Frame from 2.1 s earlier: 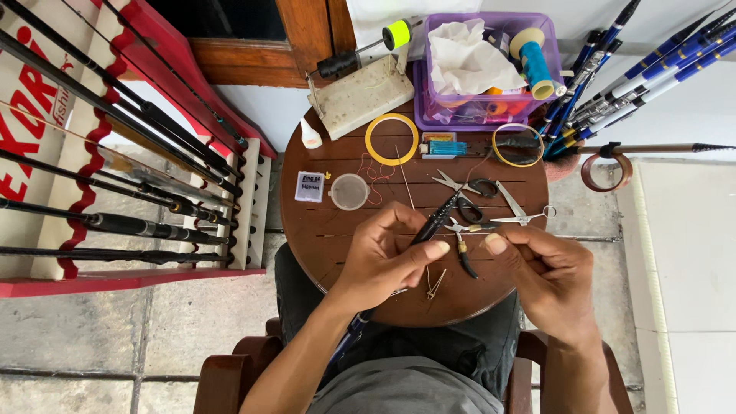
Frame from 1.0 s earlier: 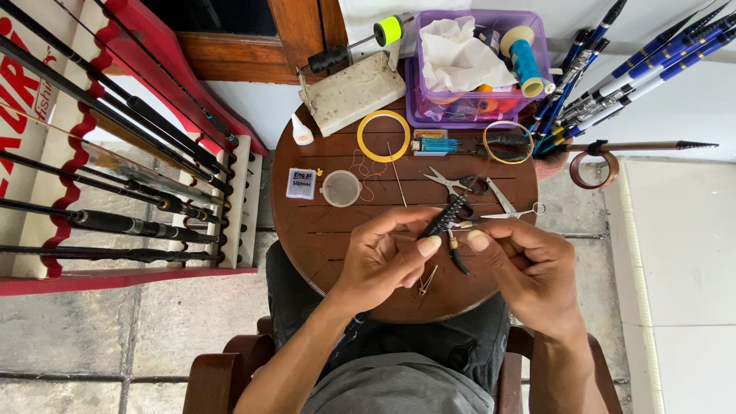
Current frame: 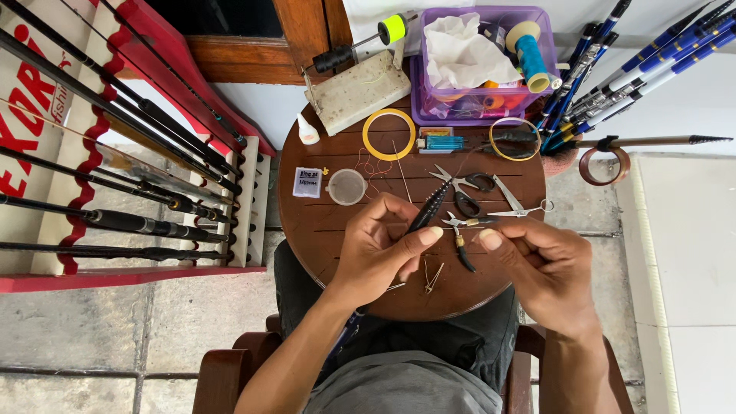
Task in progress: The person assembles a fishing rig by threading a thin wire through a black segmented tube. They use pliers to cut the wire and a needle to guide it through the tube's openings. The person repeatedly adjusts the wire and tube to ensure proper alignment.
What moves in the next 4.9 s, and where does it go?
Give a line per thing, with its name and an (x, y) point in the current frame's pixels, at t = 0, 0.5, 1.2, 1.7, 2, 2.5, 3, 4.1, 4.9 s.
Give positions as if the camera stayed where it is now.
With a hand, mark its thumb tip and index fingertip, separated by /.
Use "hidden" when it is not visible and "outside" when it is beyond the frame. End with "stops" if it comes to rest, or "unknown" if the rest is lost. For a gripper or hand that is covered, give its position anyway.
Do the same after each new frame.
black and blue telescopic fishing rod: (419, 224) (425, 231) (442, 254) (430, 225) (430, 227) (418, 232) (421, 226) (432, 226) (415, 227)
left hand: (433, 236)/(418, 224) (436, 242)/(435, 213) (455, 261)/(453, 232) (427, 243)/(433, 208) (426, 244)/(436, 210) (409, 230)/(434, 230) (413, 230)/(437, 230) (423, 239)/(443, 230) (427, 238)/(420, 225)
right hand: (488, 239)/(485, 244) (473, 228)/(468, 236) (498, 230)/(487, 238) (480, 267)/(478, 254) (492, 252)/(491, 243) (501, 253)/(502, 244) (502, 251)/(502, 246) (498, 257)/(496, 250) (507, 258)/(508, 246)

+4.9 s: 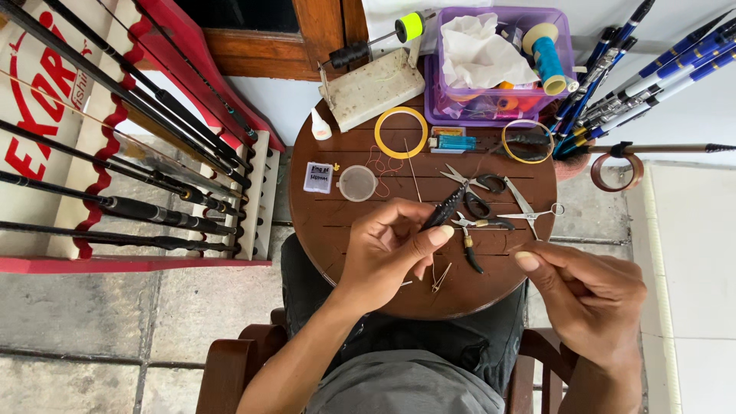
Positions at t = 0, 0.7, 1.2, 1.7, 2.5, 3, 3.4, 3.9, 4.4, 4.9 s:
black and blue telescopic fishing rod: (430, 224) (453, 226) (460, 218) (458, 214) (426, 228) (426, 223) (424, 221) (436, 212) (422, 218) (436, 208)
left hand: (442, 236)/(435, 223) (444, 239)/(458, 232) (450, 226)/(467, 245) (447, 221)/(459, 248) (446, 245)/(428, 233) (442, 237)/(431, 229) (440, 233)/(427, 225) (434, 223)/(444, 228) (439, 232)/(422, 216) (431, 222)/(438, 220)
right hand: (522, 259)/(523, 247) (513, 256)/(513, 244) (509, 253)/(509, 243) (508, 262)/(510, 252) (489, 265)/(482, 245) (498, 258)/(494, 241) (497, 266)/(491, 251) (505, 259)/(504, 239) (503, 266)/(501, 244) (519, 256)/(518, 240)

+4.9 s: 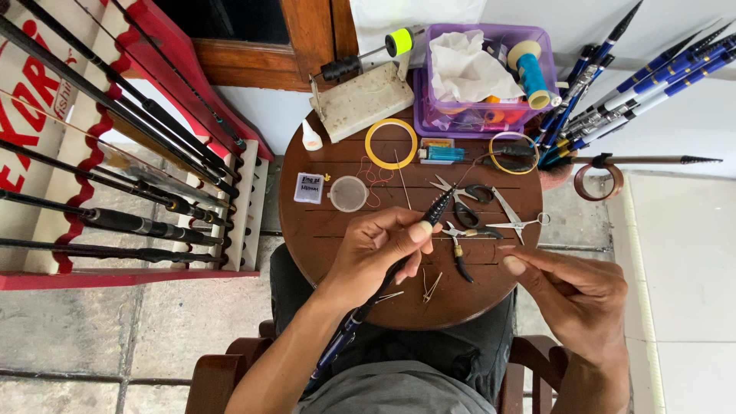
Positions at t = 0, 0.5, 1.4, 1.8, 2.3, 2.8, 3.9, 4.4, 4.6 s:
black and blue telescopic fishing rod: (429, 219) (432, 221) (436, 222) (438, 230) (428, 237) (386, 219) (314, 197) (300, 194) (298, 194)
long thin metal needle: (403, 181) (403, 181) (403, 181) (403, 181) (403, 181) (403, 181) (400, 167) (376, 194) (370, 202)
left hand: (424, 232)/(431, 230) (430, 236)/(431, 237) (431, 237)/(433, 236) (436, 244)/(440, 235) (459, 247)/(453, 237) (412, 224)/(413, 228) (337, 196)/(340, 199) (325, 186)/(329, 187) (322, 186)/(323, 187)
right hand: (511, 265)/(510, 249) (523, 260)/(522, 252) (522, 259)/(523, 253) (520, 258)/(519, 252) (507, 256)/(505, 253) (484, 257)/(483, 265) (404, 189)/(413, 188) (401, 205)/(400, 207) (395, 206)/(395, 212)

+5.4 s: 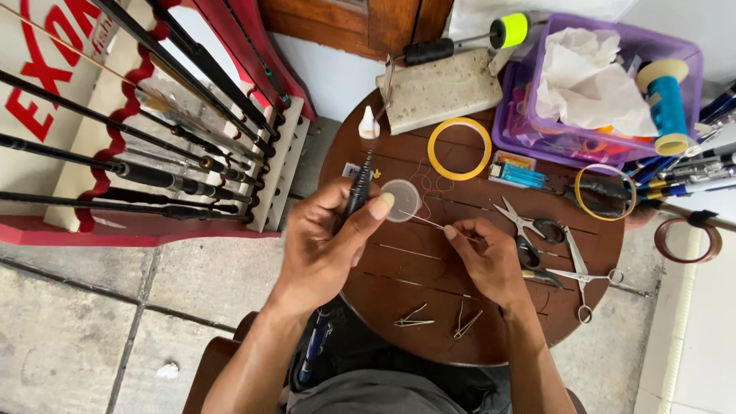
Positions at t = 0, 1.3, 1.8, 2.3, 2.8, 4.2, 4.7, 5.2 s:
black and blue telescopic fishing rod: (355, 204) (349, 198) (356, 206) (347, 206) (336, 206) (340, 193) (341, 195) (348, 198)
long thin metal needle: (435, 225) (450, 188) (461, 180) (475, 198) hidden (435, 216) stops
left hand: (382, 207)/(381, 209) (378, 199)/(377, 204) (384, 210)/(386, 212) (375, 209)/(375, 210) (364, 210)/(366, 212) (366, 198)/(364, 200) (367, 202)/(365, 203) (372, 209)/(373, 208)
right hand: (449, 231)/(449, 235) (467, 211)/(465, 213) (450, 201)/(460, 208) (533, 184)/(537, 178) (418, 155)/(422, 145) (443, 228)/(444, 227) (436, 226)/(437, 227) (442, 230)/(443, 227)

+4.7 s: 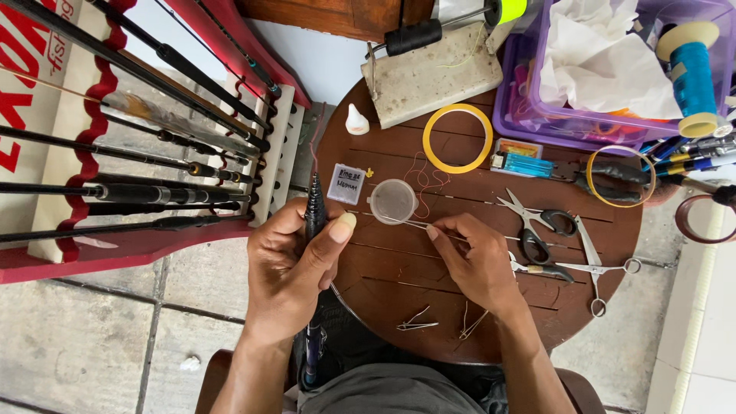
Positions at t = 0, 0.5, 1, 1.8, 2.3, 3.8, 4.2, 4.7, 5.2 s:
black and blue telescopic fishing rod: (315, 221) (323, 225) (415, 269) (422, 302) (422, 302) (346, 273) (317, 269) (320, 271) (366, 274)
long thin metal needle: (421, 225) (426, 228) (544, 292) (537, 351) (530, 350) (438, 229) (421, 233) (420, 237) (481, 226)
left hand: (345, 227)/(344, 226) (350, 236)/(352, 233) (455, 269)/(451, 274) (467, 303)/(462, 302) (466, 301)/(461, 304) (386, 266)/(385, 277) (357, 260)/(359, 265) (361, 262)/(362, 271) (405, 274)/(403, 278)
right hand: (432, 230)/(433, 230) (438, 234)/(440, 230) (572, 314)/(577, 307) (548, 363)/(567, 360) (544, 357)/(560, 356) (452, 231)/(455, 227) (433, 236)/(437, 234) (432, 236)/(434, 235) (508, 254)/(508, 246)

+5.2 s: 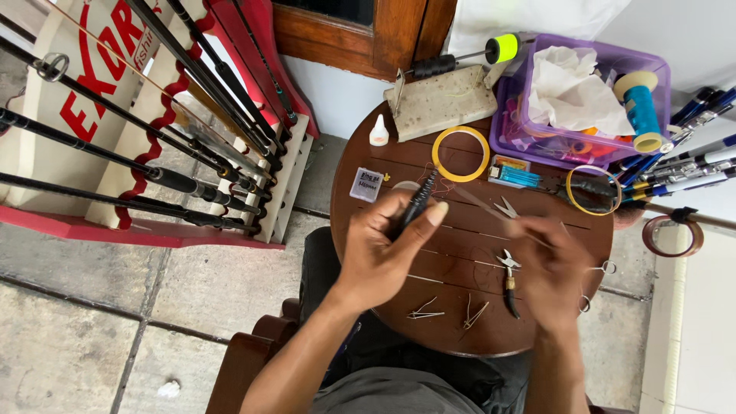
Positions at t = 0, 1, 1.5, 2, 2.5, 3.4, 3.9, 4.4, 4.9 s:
black and blue telescopic fishing rod: (411, 214) (430, 229) (419, 225) (457, 239) (474, 255) (467, 252) (468, 242) (476, 275) (480, 286)
long thin metal needle: (488, 209) (526, 267) (476, 185) (473, 202) stops
brass-toned nail clipper: (473, 313) (473, 313) (473, 313) (473, 313) (473, 313) (473, 313) (471, 312) (569, 320) (542, 320)
left hand: (442, 212)/(439, 217) (462, 226)/(452, 243) (452, 223)/(451, 232) (486, 242)/(486, 247) (501, 266)/(495, 250) (512, 281)/(490, 222) (502, 260)/(494, 252) (516, 303)/(505, 295) (515, 321)/(516, 307)
right hand: (510, 233)/(510, 226) (549, 285)/(556, 285) (482, 204)/(486, 204) (512, 241)/(471, 226) (537, 266)/(523, 267) (547, 287)/(556, 272) (472, 315)/(477, 314) (574, 338)/(624, 306) (529, 342)/(589, 345)

